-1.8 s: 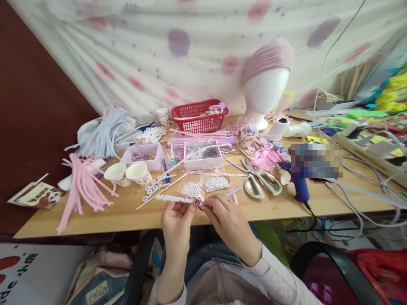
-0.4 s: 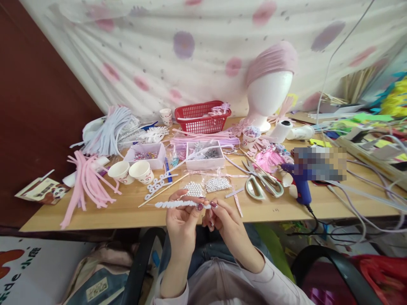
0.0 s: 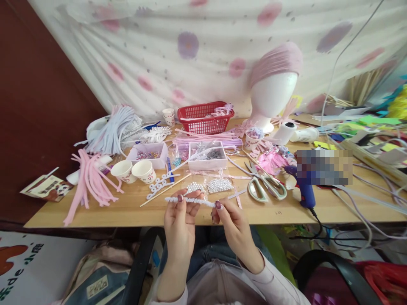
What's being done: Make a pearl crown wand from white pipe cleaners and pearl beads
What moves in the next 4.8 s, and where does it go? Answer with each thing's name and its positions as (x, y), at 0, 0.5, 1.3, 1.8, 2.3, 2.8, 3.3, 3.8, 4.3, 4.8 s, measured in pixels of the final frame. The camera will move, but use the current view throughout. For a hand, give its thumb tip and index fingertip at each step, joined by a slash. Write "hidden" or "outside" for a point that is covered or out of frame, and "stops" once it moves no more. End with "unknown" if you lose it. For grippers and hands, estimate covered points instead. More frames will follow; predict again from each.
twisted white pipe cleaner: (190, 201) (192, 201) (188, 208) (188, 209) (187, 203) (194, 201) (195, 204) (190, 207) (190, 216) (185, 212)
left hand: (185, 195)/(185, 192) (188, 194)/(188, 195) (179, 197)/(177, 190) (165, 192)/(168, 195) (164, 193)/(168, 193) (166, 199)/(173, 197) (170, 197)/(172, 197) (175, 199)/(175, 201) (173, 207)/(172, 204) (169, 200)/(167, 204)
right hand: (217, 203)/(215, 220) (207, 207)/(205, 204) (204, 209)/(205, 231) (204, 219)/(203, 215) (213, 213)/(212, 213) (224, 203)/(220, 207) (222, 205)/(222, 214) (209, 213)/(206, 212) (203, 222)/(204, 235) (204, 219)/(200, 219)

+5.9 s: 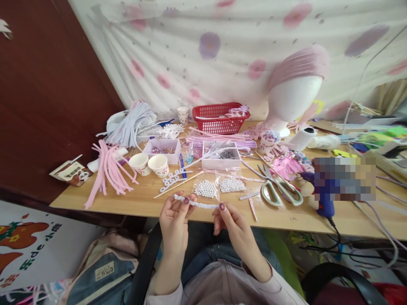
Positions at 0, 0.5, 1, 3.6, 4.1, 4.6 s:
twisted white pipe cleaner: (197, 204) (194, 205) (196, 209) (200, 166) (195, 169) (196, 179)
left hand: (188, 198)/(180, 194) (183, 194)/(183, 197) (181, 195)/(181, 203) (183, 155)/(180, 166) (178, 159)/(177, 170) (180, 160)/(181, 165)
right hand: (220, 205)/(214, 216) (213, 213)/(209, 213) (211, 213)/(207, 209) (216, 174)/(216, 172) unknown

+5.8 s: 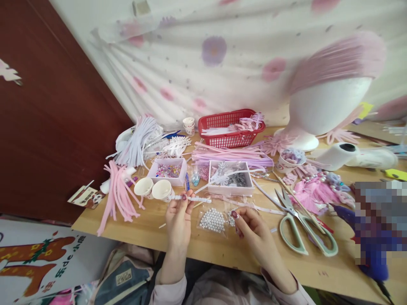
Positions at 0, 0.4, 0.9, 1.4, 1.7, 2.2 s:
twisted white pipe cleaner: (193, 199) (210, 205) (180, 195) (251, 187) (250, 178) (221, 173)
left hand: (188, 196)/(185, 196) (209, 202)/(205, 200) (186, 187)/(180, 188) (251, 177)/(249, 177) (248, 175)/(240, 172) (226, 174)/(218, 174)
right hand: (234, 213)/(232, 219) (234, 216)/(236, 233) (288, 224)/(294, 252) (335, 228)/(316, 236) (331, 230)/(312, 234) (311, 225)/(298, 230)

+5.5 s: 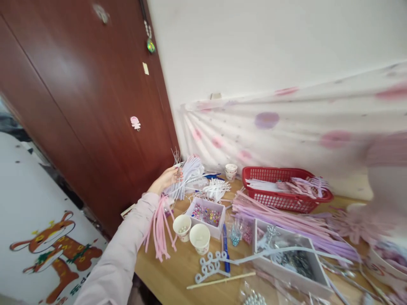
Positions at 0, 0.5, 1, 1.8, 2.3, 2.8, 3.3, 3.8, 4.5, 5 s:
bundle of thin silver wires: hidden (180, 185) (252, 267) (277, 304) (272, 304) (279, 304) outside outside (267, 300) outside

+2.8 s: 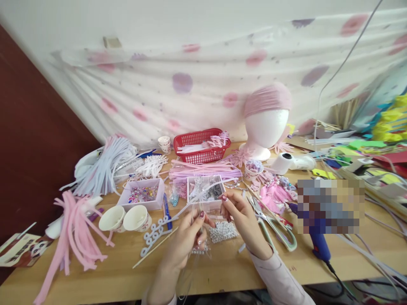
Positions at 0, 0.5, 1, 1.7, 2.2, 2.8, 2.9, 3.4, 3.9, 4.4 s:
bundle of thin silver wires: (198, 227) (199, 237) (195, 233) (190, 230) (189, 235) (183, 226) (182, 224) (182, 209) (207, 188) (215, 198)
large pale-handled scissors: (268, 222) (268, 222) (268, 222) (268, 222) (268, 222) (264, 223) (264, 222) (281, 242) (246, 241) (244, 236)
left hand: (208, 213)/(206, 220) (215, 221)/(210, 224) (213, 228)/(210, 227) (208, 230)/(207, 236) (213, 230)/(210, 234) (204, 222)/(200, 224) (203, 221)/(198, 221) (202, 212)/(192, 209) (215, 215)/(206, 206) (221, 218)/(215, 209)
right hand: (223, 196)/(221, 200) (213, 196)/(214, 200) (213, 199)/(217, 209) (223, 189)/(227, 207) (231, 180)/(233, 198) (265, 231)/(269, 236) (265, 228)/(268, 233) (284, 248)/(277, 234) (240, 248)/(230, 226) (241, 240)/(229, 223)

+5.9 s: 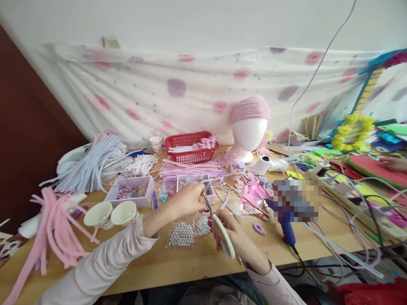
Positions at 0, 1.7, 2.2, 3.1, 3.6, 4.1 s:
twisted white pipe cleaner: (226, 201) (226, 201) (226, 201) (202, 213) (199, 231) (199, 231)
bundle of thin silver wires: (200, 191) (124, 156) hidden hidden hidden hidden
large pale-handled scissors: (218, 222) (240, 205) stops
left hand: (203, 206)/(201, 199) (127, 153)/(124, 147) (179, 208)/(178, 209) (187, 213)/(194, 214) (183, 223)/(191, 228) (186, 219)/(185, 218)
right hand: (207, 224)/(213, 224) (226, 195)/(224, 195) (233, 186)/(228, 184) (216, 208)/(211, 215) (203, 238)/(189, 225) (208, 240)/(206, 240)

